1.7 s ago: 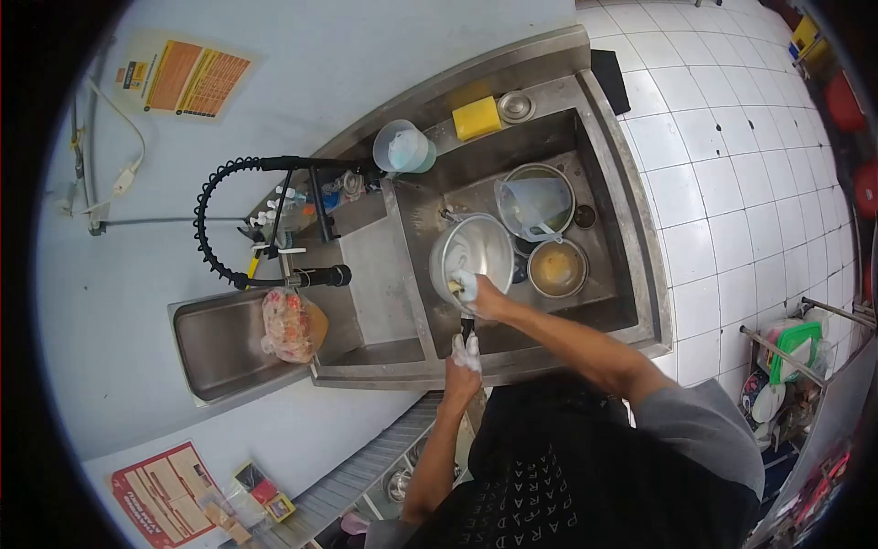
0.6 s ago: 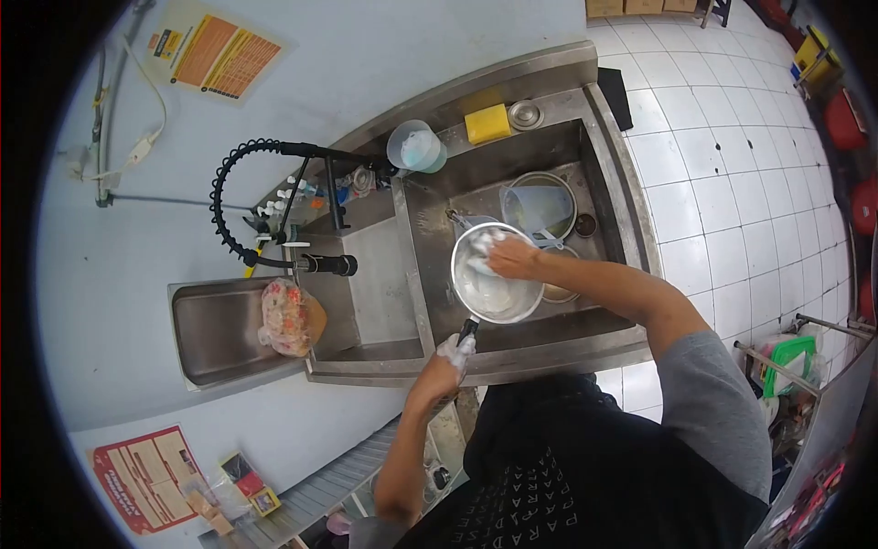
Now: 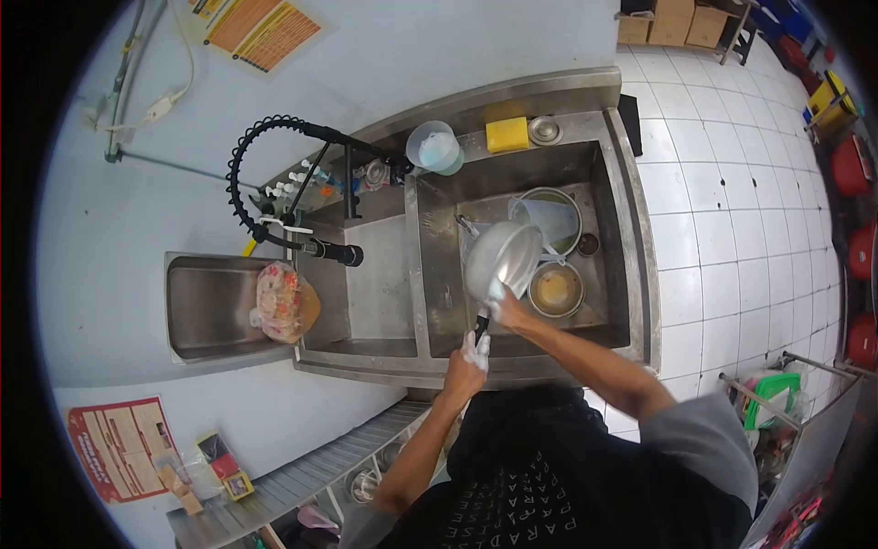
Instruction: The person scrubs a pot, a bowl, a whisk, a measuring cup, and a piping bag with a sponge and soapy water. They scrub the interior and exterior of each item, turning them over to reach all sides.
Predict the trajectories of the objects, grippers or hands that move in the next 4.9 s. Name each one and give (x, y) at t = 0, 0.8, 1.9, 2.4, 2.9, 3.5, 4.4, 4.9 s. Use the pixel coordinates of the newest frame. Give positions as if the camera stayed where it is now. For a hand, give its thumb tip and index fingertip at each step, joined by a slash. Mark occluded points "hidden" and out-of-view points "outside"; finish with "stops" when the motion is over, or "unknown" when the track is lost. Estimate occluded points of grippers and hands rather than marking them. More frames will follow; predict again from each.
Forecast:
steel saucepan with black handle: (503, 262) (506, 268) (518, 283) (513, 273) (510, 262) (497, 267) (543, 255) (580, 264)
soapy yellow sponge: (495, 295) (545, 217) (549, 227) (533, 217) (469, 288) (529, 291) (559, 281) (528, 317)
left hand: (485, 340)/(477, 341) (480, 339)/(478, 333) (494, 339)/(485, 336) (502, 336)/(507, 326) (497, 328)/(493, 328) (485, 324)/(497, 337) (500, 317)/(490, 303) (498, 302)/(502, 306)
right hand: (483, 302)/(483, 291) (529, 213)/(528, 217) (533, 237)/(527, 233) (533, 240)/(529, 231) (487, 300)/(486, 295) (512, 289)/(515, 273) (541, 262)/(547, 267) (516, 311)/(526, 318)

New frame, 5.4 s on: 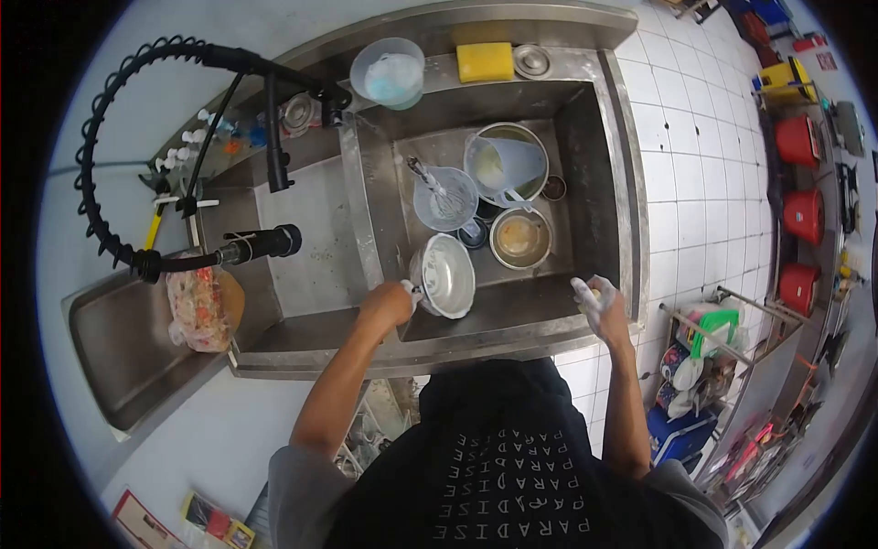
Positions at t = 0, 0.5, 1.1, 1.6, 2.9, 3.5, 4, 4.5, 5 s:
steel saucepan with black handle: (444, 276) (464, 271) stops
soapy yellow sponge: (590, 295) (613, 323) (610, 329) (615, 341) (486, 237) (503, 219) (517, 246) (509, 256) (525, 236)
steel mixing bowl: (520, 239) (520, 239) (521, 249) (525, 237) (467, 242) (485, 219) (465, 205) (448, 186) (460, 190)
left hand: (419, 295)/(404, 296) (499, 251)/(495, 238) (497, 243)/(491, 233) (520, 254)/(521, 239) (446, 282)/(440, 246) (478, 263)/(466, 220) (474, 259)/(444, 219) (469, 240)/(469, 227) (491, 246)/(495, 231)
right hand: (578, 281)/(585, 296) (602, 309)/(603, 321) (599, 314)/(602, 324) (605, 327)/(607, 334) (474, 267)/(475, 246) (493, 255)/(496, 247) (507, 288)/(508, 272) (515, 274)/(519, 269) (528, 257)/(528, 252)

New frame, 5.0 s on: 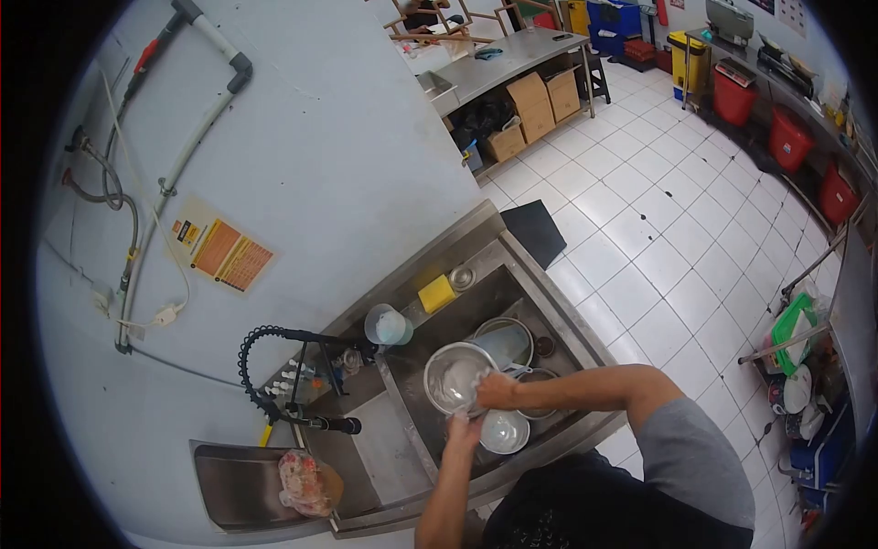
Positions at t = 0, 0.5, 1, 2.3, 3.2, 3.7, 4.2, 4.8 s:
soapy yellow sponge: (479, 387) (467, 397) (453, 425) (475, 402) (467, 380) (537, 376) (548, 412) (549, 394)
steel mixing bowl: (460, 379) (461, 391) (461, 401) (444, 416) (461, 402) (503, 394) (515, 424) (503, 430)
left hand: (464, 401)/(467, 393) (457, 409)/(465, 401) (445, 419)/(454, 413) (434, 431)/(433, 426) (470, 408)/(473, 402) (501, 415)/(495, 414) (461, 440)/(458, 439) (516, 396)/(510, 390)
right hand: (486, 399)/(487, 396) (472, 413)/(465, 405) (468, 433)/(470, 428) (481, 420)/(477, 414) (450, 381)/(445, 374) (522, 378)/(521, 373) (543, 417)/(546, 417) (539, 397)/(558, 402)

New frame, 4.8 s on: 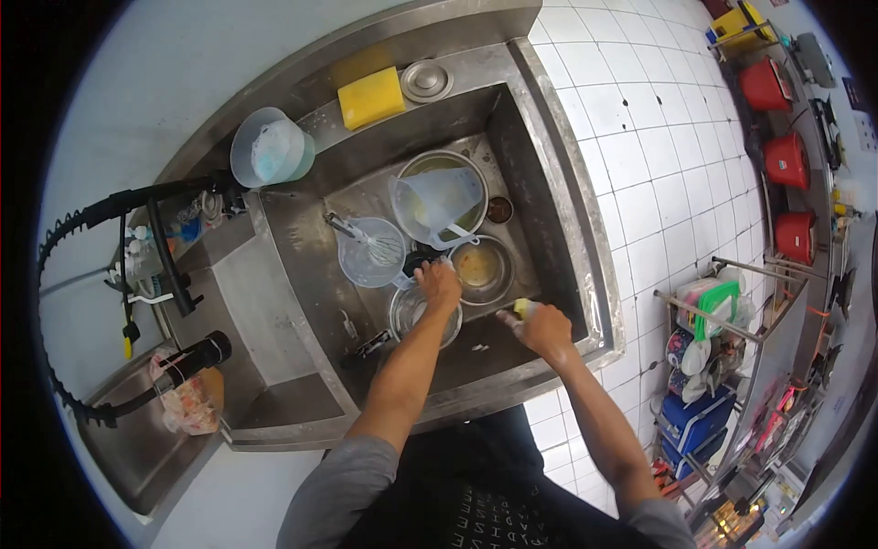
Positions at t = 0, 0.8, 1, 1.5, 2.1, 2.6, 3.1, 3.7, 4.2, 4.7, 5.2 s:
soapy yellow sponge: (521, 309) (522, 292) (511, 301) (438, 299) (448, 315) (411, 322) (426, 301) (420, 311) (403, 353) (416, 311) (424, 305)
steel mixing bowl: (479, 269) (475, 274) (476, 239) (394, 275) (414, 292) (415, 293) (419, 307) (408, 323) (386, 303) (371, 297) (410, 277)
black faucet spray head: (196, 357) (196, 357) (196, 357) (257, 347) (207, 356) stops
left hand: (451, 277)/(443, 264) (269, 361)/(252, 367) (198, 367)/(169, 364) (270, 367)/(234, 338) (384, 363)/(364, 319) (403, 333)/(401, 314) (402, 352)/(408, 338) (373, 357)/(378, 338) (360, 355)/(357, 329) (347, 367)/(323, 342) (377, 328)/(372, 301)
right hand: (509, 312)/(529, 321) (507, 307)/(509, 292) (494, 302)/(495, 282) (414, 323)/(415, 304) (445, 334)/(455, 305) (431, 354)/(437, 338) (422, 341)/(429, 333) (443, 344)/(442, 331) (423, 363)/(426, 353) (427, 347)/(410, 335) (412, 326)/(413, 290)

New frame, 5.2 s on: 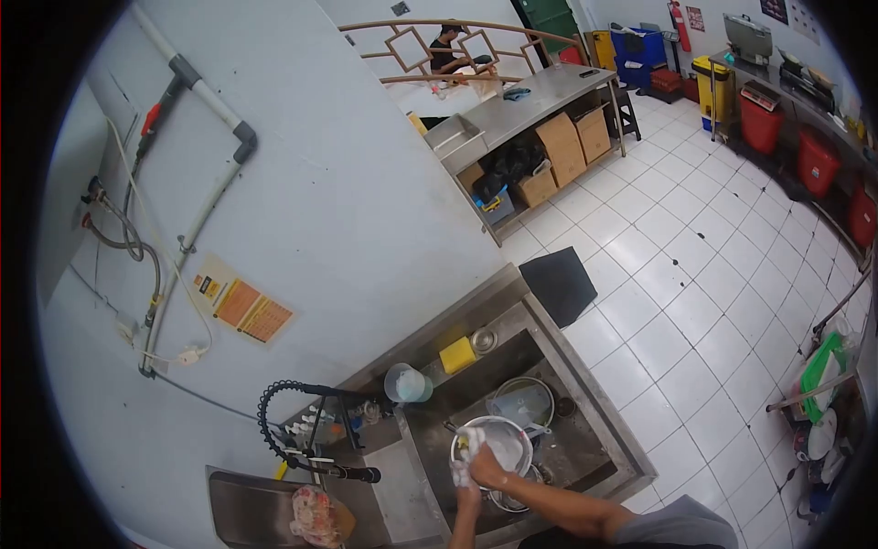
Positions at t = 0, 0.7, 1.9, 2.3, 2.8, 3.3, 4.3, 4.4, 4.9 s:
soapy yellow sponge: (468, 443) (493, 441) (522, 438) (592, 480) (584, 467) (553, 453) (503, 475) (506, 472) (482, 471)
steel mixing bowl: (491, 452) (469, 460) (507, 465) (562, 459) (554, 453) (517, 450) hidden hidden hidden
clear plastic measuring jug: (521, 408) (521, 408) (521, 408) (521, 408) (517, 401) (512, 450) (493, 478) (503, 483) (500, 476)
left hand: (456, 465)/(459, 456) (446, 475)/(444, 469) (509, 471)/(514, 461) (526, 434)/(515, 430) (519, 420)/(515, 419) (473, 457)/(476, 469) (490, 519)/(479, 513) (499, 531)/(485, 522) (494, 530)/(485, 519)
right hand: (463, 453)/(462, 436) (496, 454)/(489, 447) (517, 434)/(517, 433) (585, 459)/(598, 463) (568, 452)/(584, 451) (550, 439)/(553, 439) (502, 481)/(495, 470) (505, 482)/(499, 468) (480, 478)/(483, 463)

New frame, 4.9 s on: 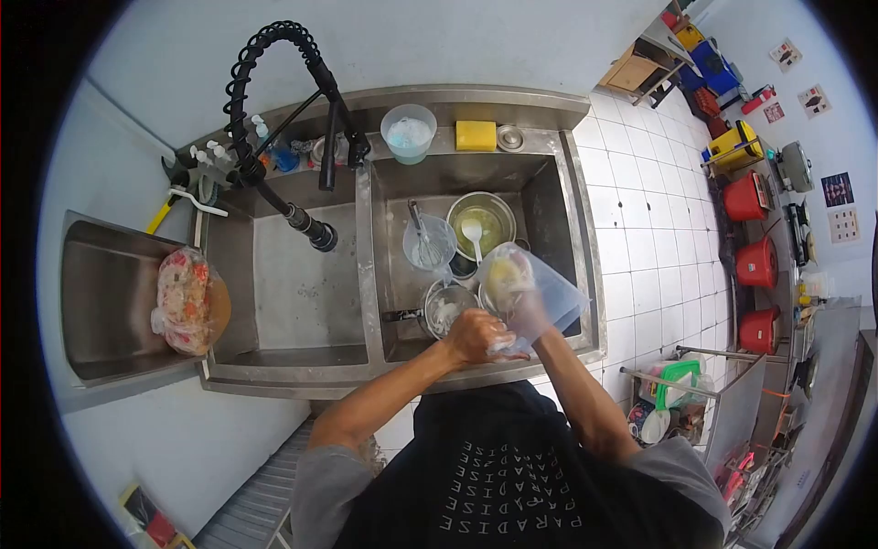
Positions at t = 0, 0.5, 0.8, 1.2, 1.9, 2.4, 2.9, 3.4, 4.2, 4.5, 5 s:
soapy yellow sponge: (503, 276) (508, 288) (526, 271) (495, 284) (508, 282) (534, 244) (538, 208) (539, 265) (516, 297) (539, 310) (483, 250)
clear plastic measuring jug: (532, 290) (534, 278) (515, 263) (521, 273) (526, 276) (507, 252) (520, 271) (495, 224) (501, 271) (461, 298) (479, 267)
left hand: (517, 358)/(504, 341) (509, 346)/(498, 329) (503, 326)/(486, 311) (505, 341)/(487, 328) (506, 315)/(486, 303) (452, 256)/(474, 273) (466, 266)/(477, 302) (476, 264)/(481, 282) (479, 279)/(509, 279) (479, 303)/(472, 310) (475, 266)/(465, 263)
right hand: (501, 285)/(504, 267) (507, 300)/(505, 280) (516, 289)/(507, 269) (476, 282)/(476, 269) (496, 275)/(487, 278) (522, 239)/(524, 241) (520, 201)/(517, 217) (551, 249)/(540, 243) (503, 294)/(506, 287) (530, 297)/(533, 310) (482, 248)/(487, 246)

